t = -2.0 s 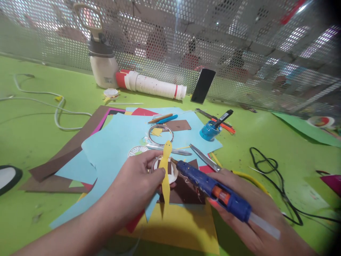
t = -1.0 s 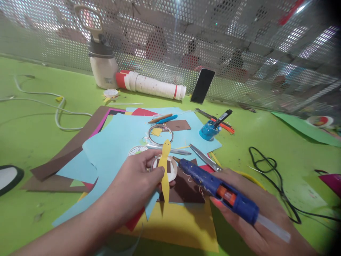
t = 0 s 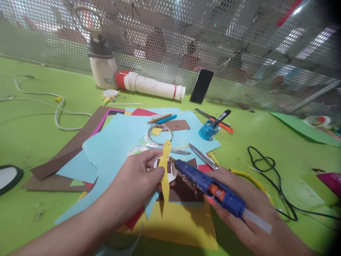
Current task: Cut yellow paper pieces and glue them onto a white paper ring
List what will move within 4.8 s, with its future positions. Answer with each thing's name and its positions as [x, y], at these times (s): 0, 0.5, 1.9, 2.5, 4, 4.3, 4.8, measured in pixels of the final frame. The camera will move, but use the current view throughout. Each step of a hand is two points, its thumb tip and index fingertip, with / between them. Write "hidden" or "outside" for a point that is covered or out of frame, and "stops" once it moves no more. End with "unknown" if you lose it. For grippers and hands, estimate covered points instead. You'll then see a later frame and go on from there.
blue hot glue gun: [210, 187] [210, 188] [217, 185] [211, 186] [215, 185] [221, 185] [211, 186]
right hand: [215, 201]/[205, 177] [216, 200]/[205, 179] [218, 198]/[211, 178] [216, 201]/[208, 181] [214, 199]/[207, 185] [217, 199]/[212, 180] [214, 202]/[206, 186]

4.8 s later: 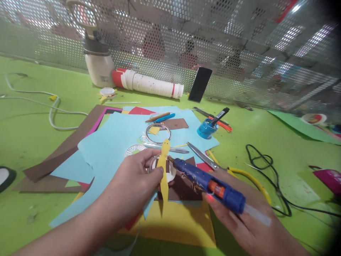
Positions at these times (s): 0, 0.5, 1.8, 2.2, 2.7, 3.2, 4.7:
blue hot glue gun: [209, 185] [216, 183] [227, 181] [211, 186] [214, 184] [221, 152] [221, 177]
left hand: [166, 169]/[172, 154] [168, 168]/[173, 154] [166, 167]/[170, 156] [168, 165]/[172, 152] [168, 166]/[173, 153] [170, 163]/[174, 154] [176, 178]/[180, 158]
right hand: [213, 200]/[205, 185] [217, 197]/[210, 183] [218, 196]/[215, 177] [212, 203]/[207, 184] [213, 199]/[207, 183] [222, 168]/[221, 160] [207, 175]/[204, 179]

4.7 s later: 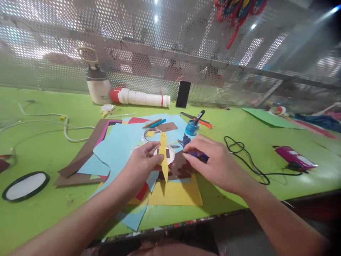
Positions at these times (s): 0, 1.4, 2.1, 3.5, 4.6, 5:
right hand: [188, 152]/[187, 155] [171, 157]/[168, 155] [171, 155]/[170, 160] [170, 158]/[171, 158] [179, 146]/[181, 147] [178, 147]/[180, 149]

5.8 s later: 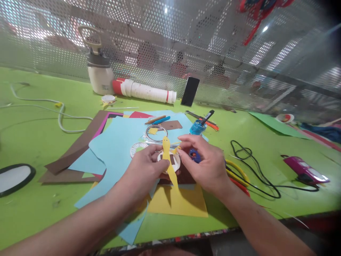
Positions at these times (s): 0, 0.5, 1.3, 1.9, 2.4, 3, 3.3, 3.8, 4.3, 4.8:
small yellow paper piece: [175, 151] [173, 152] [174, 151] [177, 153] [177, 154] [177, 154] [177, 154] [175, 156] stops
left hand: [174, 163]/[174, 149] [173, 165]/[174, 150] [174, 164]/[174, 150] [174, 166]/[175, 154] [174, 167]/[175, 155] stops
right hand: [182, 150]/[179, 139] [179, 151]/[174, 144] [182, 150]/[178, 145] [178, 156]/[177, 161] [177, 157]/[175, 161] [177, 157]/[176, 162] [178, 157]/[178, 164] [179, 158]/[178, 161] [177, 159]/[182, 164] [176, 159]/[173, 142]

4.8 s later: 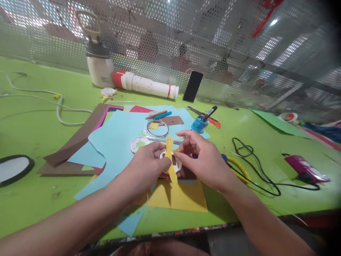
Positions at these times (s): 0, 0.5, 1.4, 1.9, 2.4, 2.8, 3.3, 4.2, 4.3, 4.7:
white paper ring with yellow cutout figure: [170, 161] [172, 162] [168, 154] [169, 152] [169, 153] [170, 153] [169, 153] [171, 155] stops
small yellow paper piece: [176, 151] [179, 150] [174, 142] [175, 141] [177, 139] [175, 142] [178, 141] [178, 146] [178, 146] [183, 147]
left hand: [176, 164]/[177, 151] [177, 165]/[176, 146] [172, 157]/[173, 139] [177, 153]/[174, 136] [176, 154]/[173, 138] [176, 155]/[172, 141] [176, 154]/[171, 143] [177, 162]/[183, 144] stops
right hand: [177, 154]/[175, 137] [178, 151]/[176, 135] [187, 155]/[177, 140] [188, 152]/[182, 136] [198, 147]/[192, 131] [186, 154]/[180, 139] [198, 148]/[194, 138] [182, 157]/[172, 157] [182, 157]/[172, 157] [188, 150]/[178, 147]

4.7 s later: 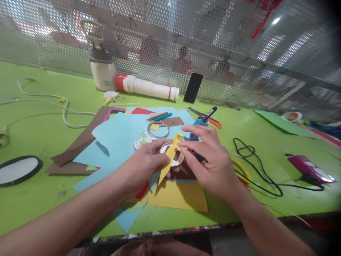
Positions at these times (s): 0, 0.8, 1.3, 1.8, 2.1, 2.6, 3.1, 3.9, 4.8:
white paper ring with yellow cutout figure: [172, 154] [173, 155] [174, 157] [174, 157] [173, 159] [174, 162] [175, 159] [171, 157] [165, 144]
left hand: [175, 162]/[185, 145] [176, 162]/[185, 145] [178, 169]/[185, 146] [176, 169]/[184, 147] [176, 170]/[185, 150] [176, 170]/[188, 152] [178, 162]/[186, 151] [173, 161]/[177, 146] [171, 147]/[173, 141]
right hand: [187, 150]/[177, 147] [182, 153]/[177, 149] [174, 159]/[176, 155] [178, 156]/[179, 163] [182, 155]/[182, 158] [180, 156]/[174, 160] [186, 151]/[181, 154] [200, 145]/[196, 145] [210, 149]/[205, 143]

